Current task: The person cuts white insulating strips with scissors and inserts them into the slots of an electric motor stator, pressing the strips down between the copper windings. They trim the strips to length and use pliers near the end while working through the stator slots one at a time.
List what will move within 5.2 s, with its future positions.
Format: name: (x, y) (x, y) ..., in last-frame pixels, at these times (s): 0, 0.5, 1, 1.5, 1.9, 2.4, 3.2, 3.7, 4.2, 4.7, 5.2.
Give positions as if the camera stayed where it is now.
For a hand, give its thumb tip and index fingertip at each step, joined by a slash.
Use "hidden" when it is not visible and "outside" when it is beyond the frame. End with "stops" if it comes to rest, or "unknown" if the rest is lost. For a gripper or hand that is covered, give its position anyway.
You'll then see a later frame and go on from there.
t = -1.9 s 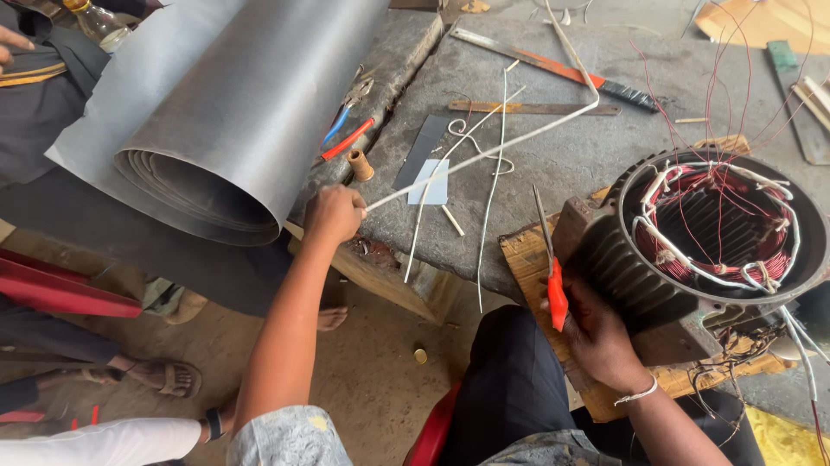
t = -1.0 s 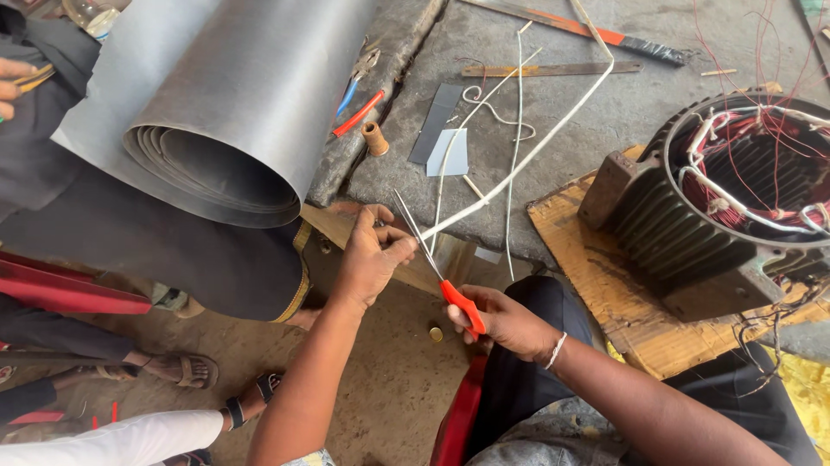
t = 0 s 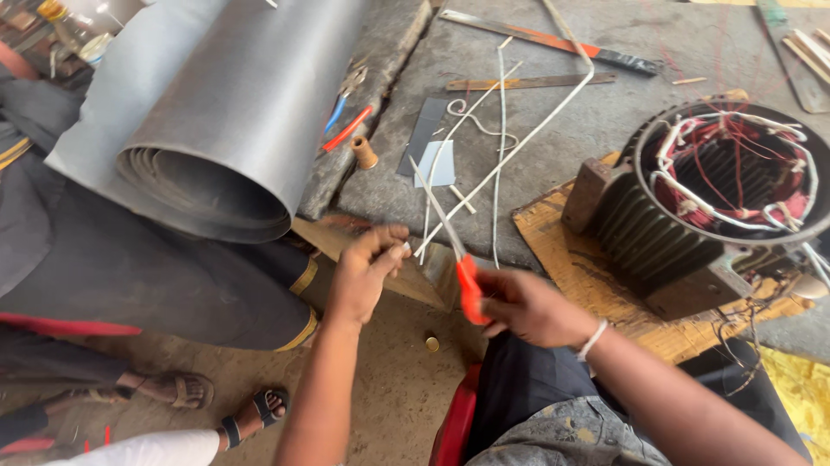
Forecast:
orange-handled scissors: (463, 263) (505, 209) stops
short white sleeve piece: (406, 246) (525, 295) (625, 330) (635, 333) (749, 433) outside outside outside outside outside outside
left hand: (403, 252)/(403, 235) (510, 298)/(514, 289) (597, 331)/(616, 315) (603, 333)/(614, 326) (735, 431)/(737, 422) outside outside outside outside outside outside
right hand: (467, 304)/(457, 282) (539, 301)/(526, 261) (634, 348)/(644, 324) (663, 370)/(680, 333) (735, 452)/(749, 429) outside outside outside outside outside outside

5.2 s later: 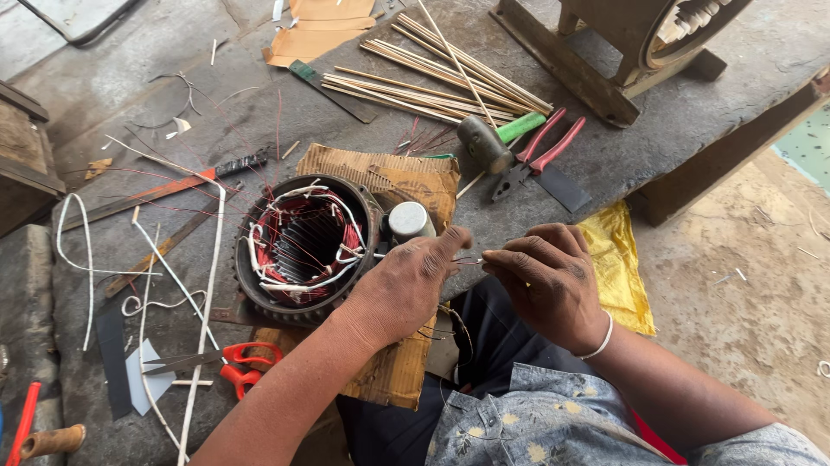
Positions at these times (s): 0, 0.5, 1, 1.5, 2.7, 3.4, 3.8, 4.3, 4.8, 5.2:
short white sleeve piece: (481, 261) (469, 259) (466, 260) (456, 266) (437, 261) (430, 263) (411, 260) (388, 256) (399, 256) (385, 255)
left hand: (449, 269)/(462, 242) (450, 266)/(466, 251) (463, 265)/(455, 259) (453, 270)/(456, 240) (411, 271)/(407, 266) (407, 267)/(404, 267) (407, 256)/(419, 230) (352, 262)/(354, 248) (351, 259)/(344, 251) (353, 260)/(346, 250)
right hand: (488, 271)/(487, 252) (477, 270)/(476, 251) (474, 271)/(472, 252) (467, 275)/(461, 256) (465, 279)/(446, 258) (455, 276)/(440, 261) (440, 278)/(428, 259) (414, 273)/(408, 254) (424, 271)/(425, 257) (406, 272)/(404, 260)

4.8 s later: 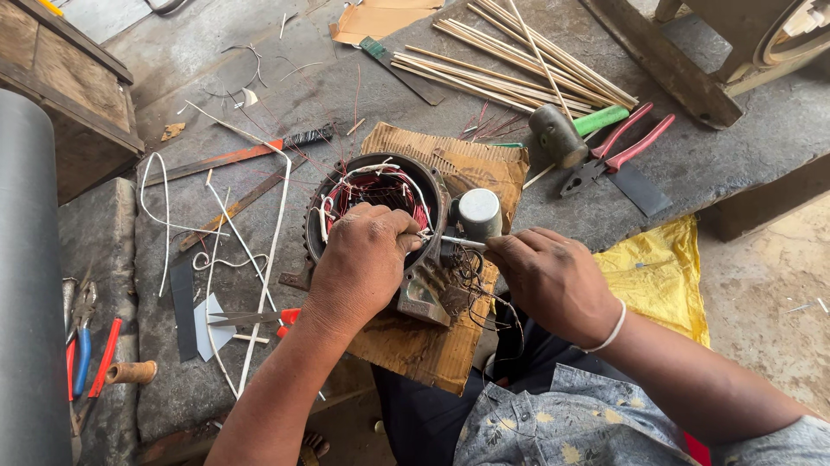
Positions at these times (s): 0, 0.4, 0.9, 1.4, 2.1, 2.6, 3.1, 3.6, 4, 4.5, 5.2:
short white sleeve piece: (467, 243) (454, 240) (452, 239) (449, 236) (463, 246) (460, 246) (457, 248) (457, 242) (460, 247) stops
left hand: (419, 240)/(413, 232) (421, 242)/(415, 231) (412, 242)/(412, 234) (413, 241)/(426, 197) (419, 210)/(428, 214) (423, 215)/(427, 220) (415, 225)/(418, 221) (426, 230)/(428, 218) (428, 233)/(431, 231) (427, 237)/(428, 229) (428, 234)/(429, 222)
right hand: (491, 261)/(494, 247) (473, 260)/(474, 248) (476, 267)/(469, 246) (473, 256)/(470, 238) (487, 248)/(479, 260) (480, 257)/(483, 252) (475, 262)/(482, 257) (480, 259)/(483, 249) (486, 270)/(487, 261) (499, 254)/(498, 274) (495, 253)/(494, 269)

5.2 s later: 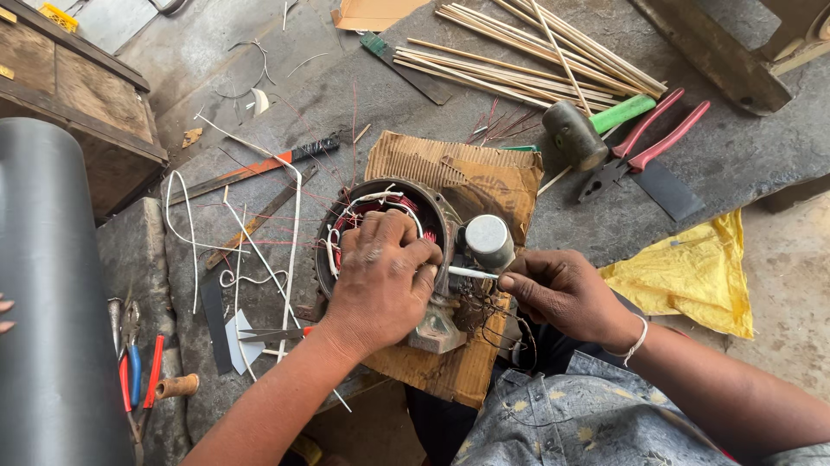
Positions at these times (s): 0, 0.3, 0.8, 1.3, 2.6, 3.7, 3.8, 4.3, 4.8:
short white sleeve piece: (475, 273) (494, 278) (491, 278) (472, 277) stops
left hand: (434, 271)/(435, 258) (486, 292)/(489, 270) (476, 288)/(469, 279) (410, 268)/(428, 247) (409, 267)/(405, 256) (415, 280)/(406, 253) (410, 272)/(413, 255) (408, 260)/(416, 238) (429, 250)/(425, 242)
right hand: (507, 281)/(507, 295) (506, 283)/(505, 296) (508, 284)/(505, 294) (499, 290)/(498, 294) (498, 287)/(499, 282) (495, 285)/(492, 272) stops

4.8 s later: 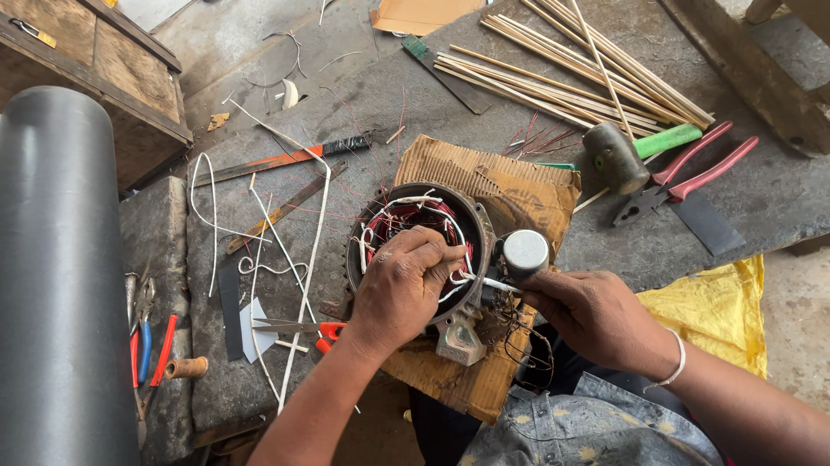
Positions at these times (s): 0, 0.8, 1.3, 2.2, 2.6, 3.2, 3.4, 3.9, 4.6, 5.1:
orange-handled scissors: (322, 330) (322, 330) (322, 330) (322, 330) (322, 330) (321, 341) (308, 335) (282, 351) stops
short white sleeve piece: (502, 286) (523, 293) (410, 379) stops
electric motor stator with copper windings: (420, 255) (420, 255) (420, 255) (420, 255) (420, 255) (420, 255) (420, 255) (420, 255) (419, 275) (419, 275)
brown corrugated cardboard sheet: (508, 192) (508, 192) (508, 192) (508, 192) (508, 192) (508, 192) (508, 192) (508, 192) (548, 271) (526, 282)
left hand: (464, 260)/(461, 251) (509, 298)/(510, 285) (505, 299)/(511, 285) (314, 386)/(268, 370) (343, 360)/(314, 336) (393, 355)/(361, 334) (355, 339)/(346, 333) (312, 335)/(288, 302) (315, 242)/(310, 213) (315, 211)/(315, 193)
right hand: (529, 303)/(525, 291) (541, 307)/(541, 302) (690, 322)/(685, 317) (630, 278)/(612, 272) (647, 261)/(629, 257) (627, 212)/(610, 217) (633, 228)/(617, 229) (528, 186)/(509, 141) (488, 216)/(448, 200) (510, 283)/(511, 238)

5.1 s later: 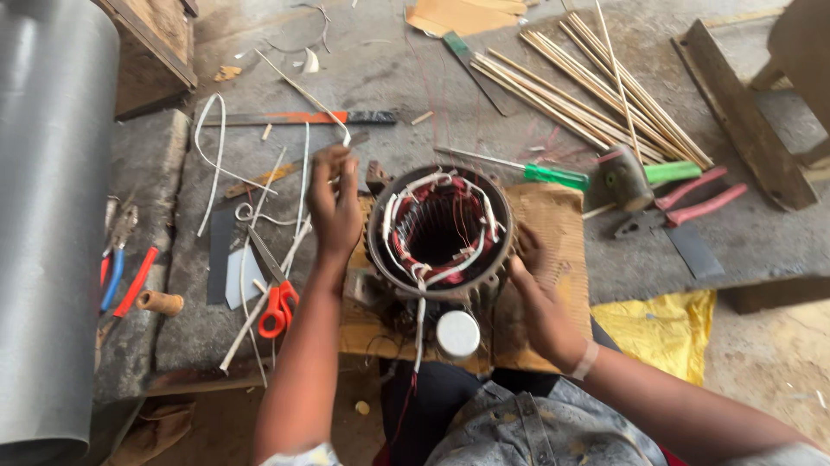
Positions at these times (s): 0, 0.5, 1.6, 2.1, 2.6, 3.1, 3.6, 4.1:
brown corrugated cardboard sheet: (538, 259) (528, 280) stops
left hand: (353, 156)/(353, 142) (423, 247)/(410, 229) (241, 252)/(215, 241) (271, 194)/(204, 162) (462, 224)/(448, 171) (555, 313)/(549, 299) (451, 237)/(470, 230) (436, 264)/(449, 243)
right hand: (519, 262)/(524, 224) (525, 241)/(516, 230) (529, 255)/(520, 250) (525, 260)/(519, 255) (523, 258)/(517, 252) (503, 306)/(496, 267) (512, 296)/(508, 292) (514, 293)/(511, 291)

